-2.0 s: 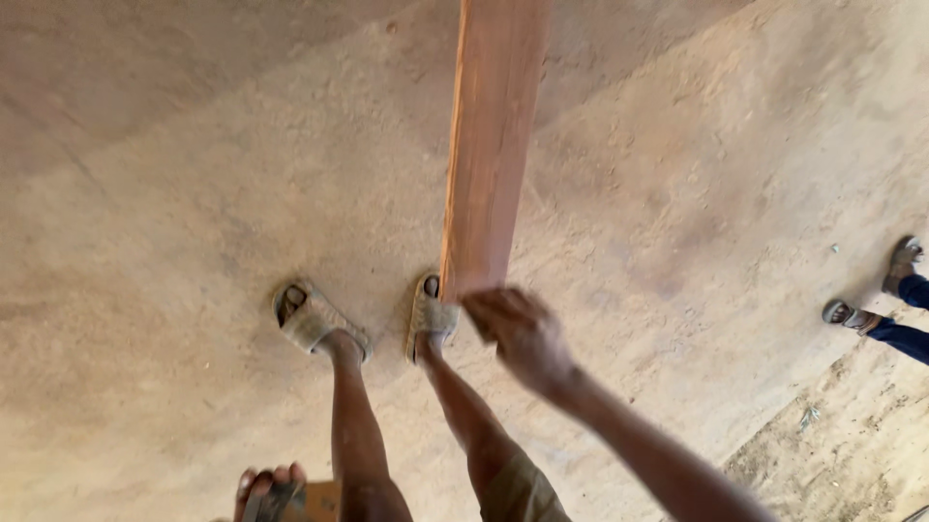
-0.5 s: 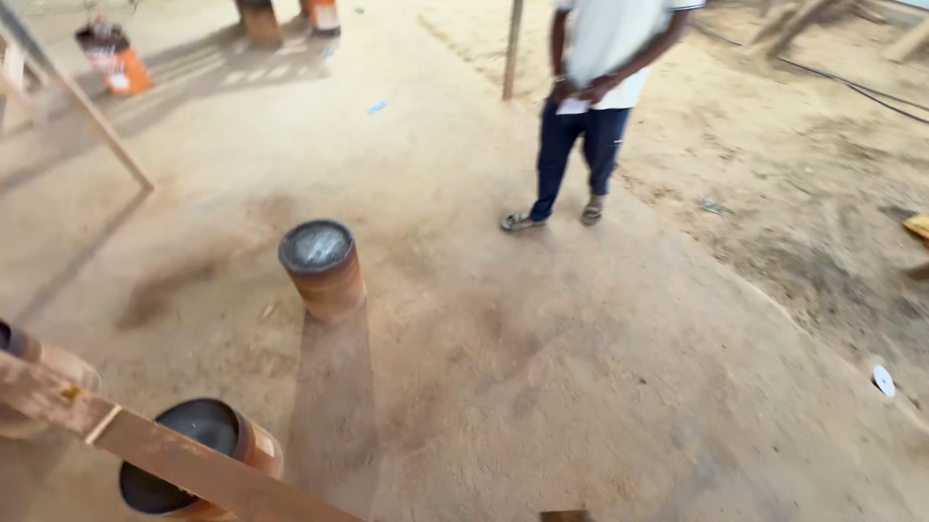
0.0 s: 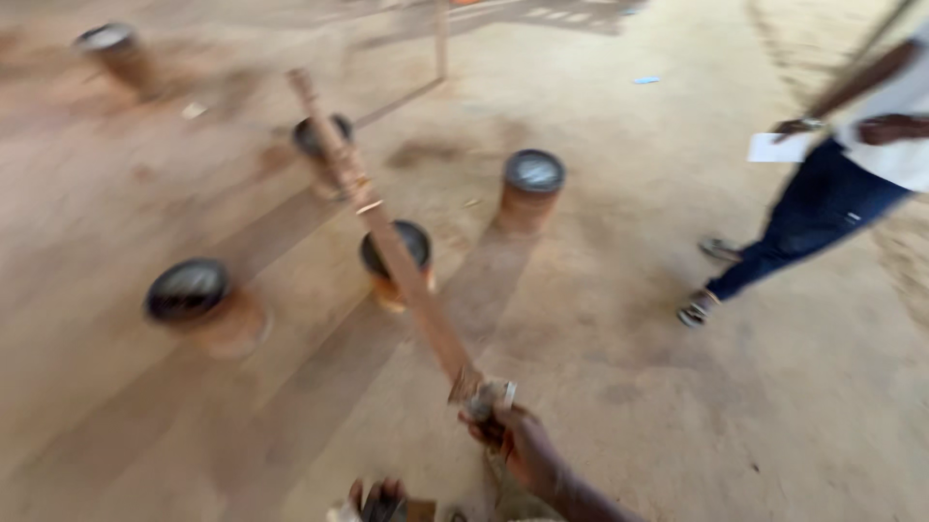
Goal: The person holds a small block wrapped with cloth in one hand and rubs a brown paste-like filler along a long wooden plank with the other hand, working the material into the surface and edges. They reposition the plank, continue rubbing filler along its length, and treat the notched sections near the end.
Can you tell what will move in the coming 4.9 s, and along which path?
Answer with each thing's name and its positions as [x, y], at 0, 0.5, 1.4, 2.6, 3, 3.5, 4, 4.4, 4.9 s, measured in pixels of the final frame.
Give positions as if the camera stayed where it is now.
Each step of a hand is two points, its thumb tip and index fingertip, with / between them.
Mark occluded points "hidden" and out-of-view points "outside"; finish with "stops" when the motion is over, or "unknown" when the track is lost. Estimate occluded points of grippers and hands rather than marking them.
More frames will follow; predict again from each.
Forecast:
long notched wooden plank: [383, 235] [383, 235] [383, 235] [350, 219] [354, 222] [358, 226] [370, 213] [340, 139] [340, 139]
filler-coated metal scraper: [479, 393] [380, 343] [244, 226] [223, 174] [210, 144] [252, 153] [258, 138] [251, 99] [280, 60]
blue-grey metal scraper with filler patches: [399, 507] [398, 435] [244, 288] [221, 188] [205, 161] [232, 157] [241, 149] [232, 115] [220, 62]
left hand: [338, 453]/[364, 437] [350, 392]/[367, 377] [211, 258]/[240, 260] [224, 180]/[235, 184] [218, 156]/[226, 162] [244, 154]/[249, 156] [249, 136]/[259, 144] [230, 107]/[244, 109] [220, 50]/[238, 56]
right hand: [495, 394]/[472, 394] [403, 348]/[385, 355] [243, 224]/[244, 230] [338, 149]/[354, 160] [353, 159]/[372, 158] [347, 160]/[368, 157] [338, 142]/[346, 139] [271, 95]/[262, 105] [284, 59]/[281, 65]

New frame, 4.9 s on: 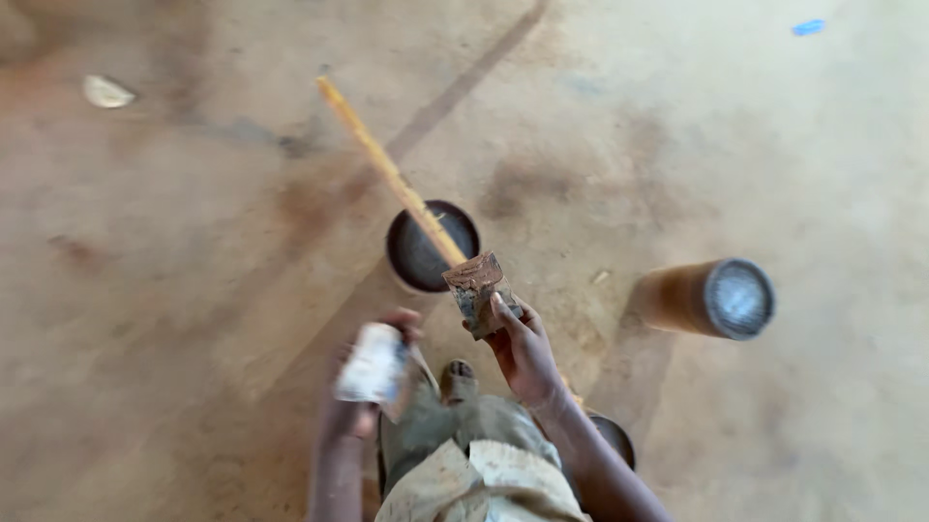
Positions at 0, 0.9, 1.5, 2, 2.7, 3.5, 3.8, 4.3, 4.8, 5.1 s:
filler-coated metal scraper: [480, 293] [475, 93] [324, 54] [351, 103] [351, 96] [318, 67] [323, 65] [360, 107] [378, 131] [381, 141]
blue-grey metal scraper with filler patches: [392, 374] [322, 236] [379, 216] [420, 256] [409, 249] stops
left hand: [379, 332]/[403, 315] [267, 234]/[294, 214] [327, 233]/[346, 210] [385, 257]/[383, 247] [374, 254]/[375, 243] [381, 260]/[384, 249] [370, 267]/[385, 248] stops
right hand: [497, 302]/[482, 303] [488, 86]/[487, 84] [319, 56]/[295, 48] [348, 104]/[321, 97] [350, 89]/[327, 96] [319, 65]/[302, 66] [324, 64]/[307, 68] [369, 102]/[344, 115] [379, 130]/[354, 124] [387, 131]/[358, 138]

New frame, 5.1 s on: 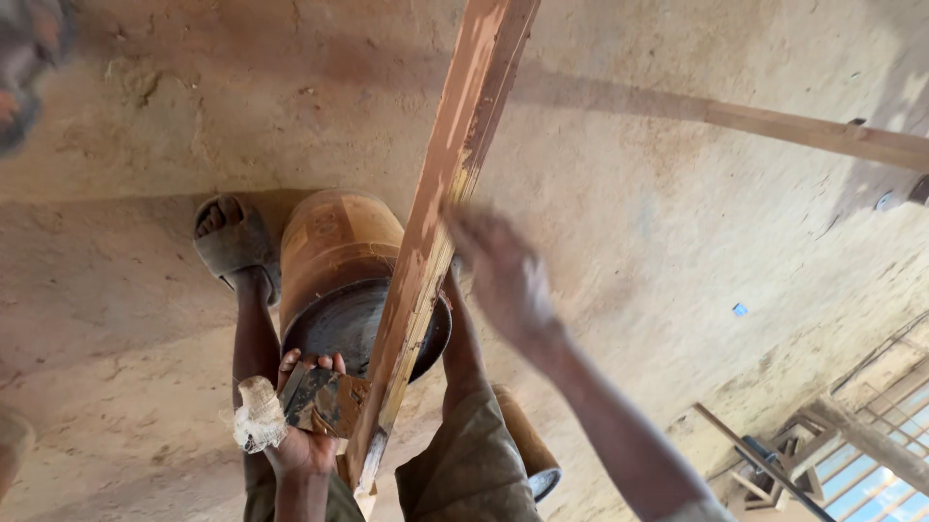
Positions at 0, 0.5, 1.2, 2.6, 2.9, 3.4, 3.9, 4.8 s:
filler-coated metal scraper: [460, 229] [438, 287] [520, 122] [497, 175] [463, 248] [460, 250] [432, 319] [450, 360]
blue-grey metal scraper with filler patches: [324, 402] [315, 404] [318, 406] [320, 404] [319, 409] [320, 410] [318, 411] [300, 403]
left hand: [237, 373]/[290, 341] [227, 382]/[281, 352] [227, 381]/[282, 352] [242, 387]/[285, 360] [245, 401]/[285, 372] [249, 396]/[286, 374] [252, 391]/[285, 378] [219, 381]/[269, 353]
right hand: [485, 218]/[434, 175] [436, 275]/[417, 236] [528, 128]/[498, 67] [500, 191]/[484, 156] [465, 259]/[446, 233] [473, 257]/[445, 227] [437, 329]/[425, 294] [461, 364]/[452, 343]

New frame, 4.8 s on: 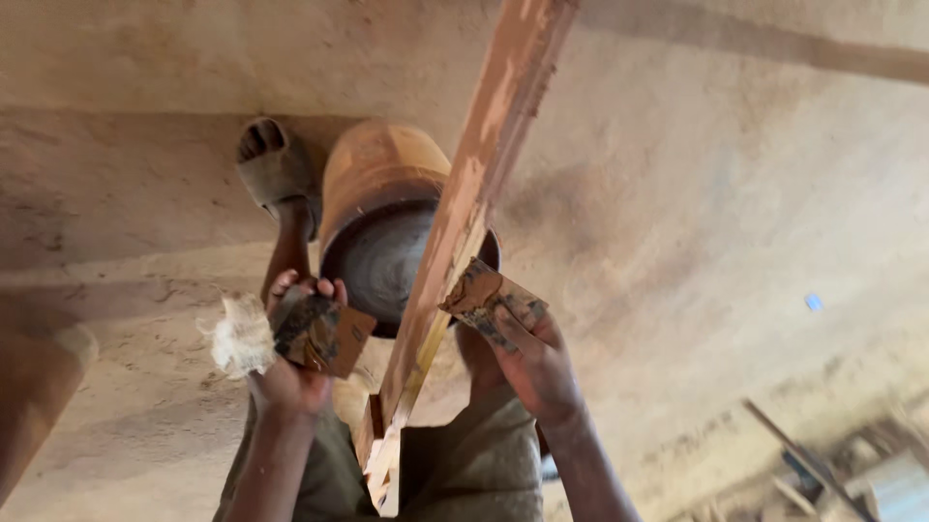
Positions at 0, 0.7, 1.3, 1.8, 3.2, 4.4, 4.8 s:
filler-coated metal scraper: [491, 302] [456, 243] [532, 144] [472, 275] [430, 385] [415, 386] [478, 312]
blue-grey metal scraper with filler patches: [322, 334] [331, 358] [339, 369] [350, 384] [343, 420] [335, 412] [343, 410]
left hand: [234, 298]/[291, 276] [266, 329]/[304, 314] [281, 341]/[314, 327] [299, 357]/[328, 341] [287, 405]/[311, 390] [292, 388]/[312, 374] [304, 381]/[323, 371]
right hand: [504, 307]/[494, 283] [461, 277]/[448, 244] [541, 161]/[526, 124] [485, 270]/[444, 250] [440, 388]/[430, 366] [434, 390]/[417, 376] [490, 332]/[479, 306]

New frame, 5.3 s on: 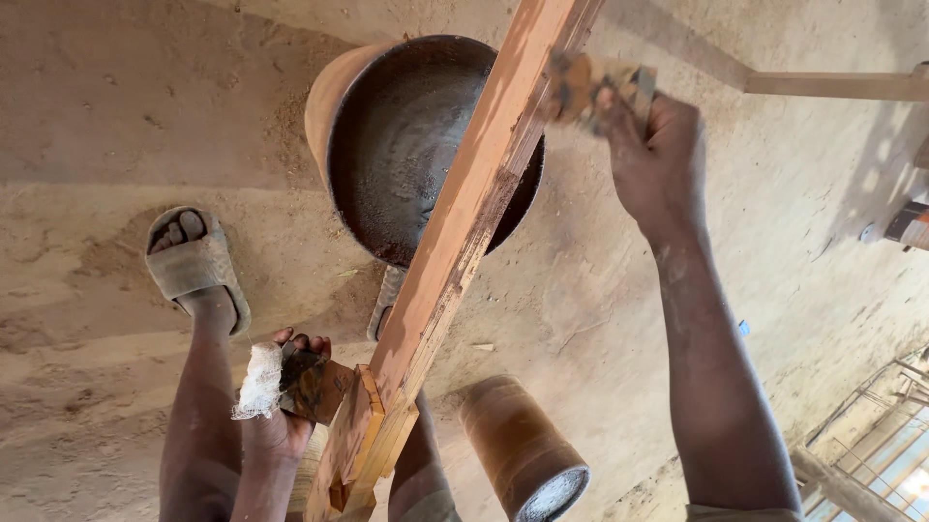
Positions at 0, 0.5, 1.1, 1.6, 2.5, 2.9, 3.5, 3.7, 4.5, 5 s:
filler-coated metal scraper: [595, 93] [470, 285] [563, 102] [568, 129] [491, 307] [395, 394] [360, 409] [370, 440] [365, 431] [409, 473]
blue-grey metal scraper with filler patches: [315, 386] [324, 380] [324, 387] [317, 382] [327, 383] [254, 398] [313, 373] [316, 389] [331, 378] [324, 379]
left hand: [262, 341]/[287, 327] [270, 339]/[293, 328] [283, 336]/[301, 328] [267, 331]/[285, 324] [262, 346]/[289, 334] [148, 413]/[201, 364] [282, 344]/[316, 335] [268, 340]/[313, 338] [295, 343]/[349, 339] [244, 325]/[311, 326]
right hand: [610, 114]/[600, 131] [489, 304]/[468, 266] [573, 110]/[546, 77] [574, 140]/[558, 115] [498, 323]/[486, 310] [416, 407]/[396, 396] [385, 412]/[347, 393] [361, 432]/[336, 416] [369, 440]/[340, 410] [398, 478]/[387, 452]

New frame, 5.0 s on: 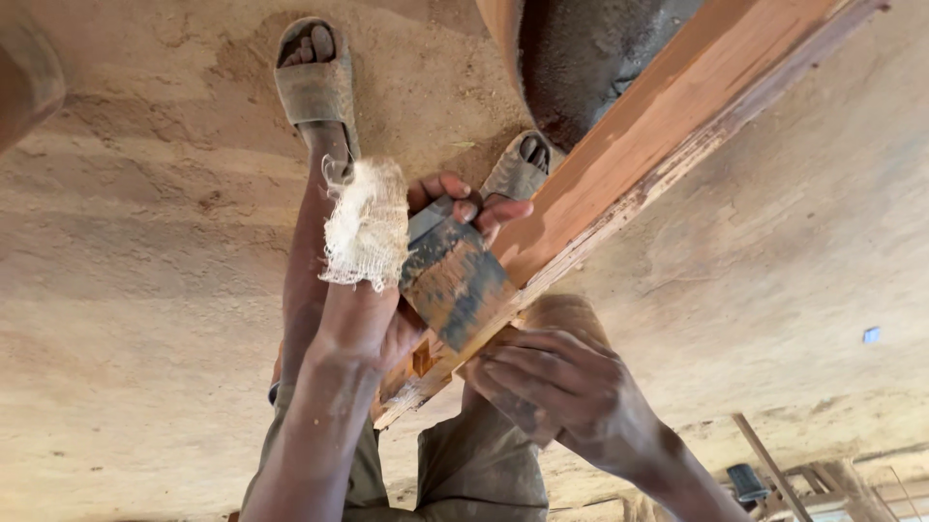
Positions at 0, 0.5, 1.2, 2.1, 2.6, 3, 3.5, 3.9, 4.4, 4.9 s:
filler-coated metal scraper: [508, 394] [541, 324] [540, 310] [542, 297] [758, 141] [666, 221] [586, 291] [607, 230] [700, 256] [679, 198]
blue-grey metal scraper with filler patches: [454, 278] [440, 249] [478, 268] [371, 232] [405, 235] [396, 232] [394, 234] [390, 234] [379, 228] [378, 226]
left hand: [381, 188]/[451, 210] [340, 182]/[422, 164] [376, 228]/[450, 178] [299, 193]/[340, 194] [334, 179]/[376, 190] [331, 183]/[370, 191] [322, 196]/[367, 195] [319, 198]/[359, 197] [304, 195]/[350, 194] [306, 198]/[349, 191]
right hand: [494, 393]/[491, 367] [568, 326]/[547, 309] [501, 333]/[488, 314] [547, 322]/[550, 277] [771, 171]/[786, 100] [702, 256]/[699, 220] [605, 300]/[593, 277] [608, 285]/[629, 231] [679, 288]/[719, 234] [708, 218]/[698, 170]

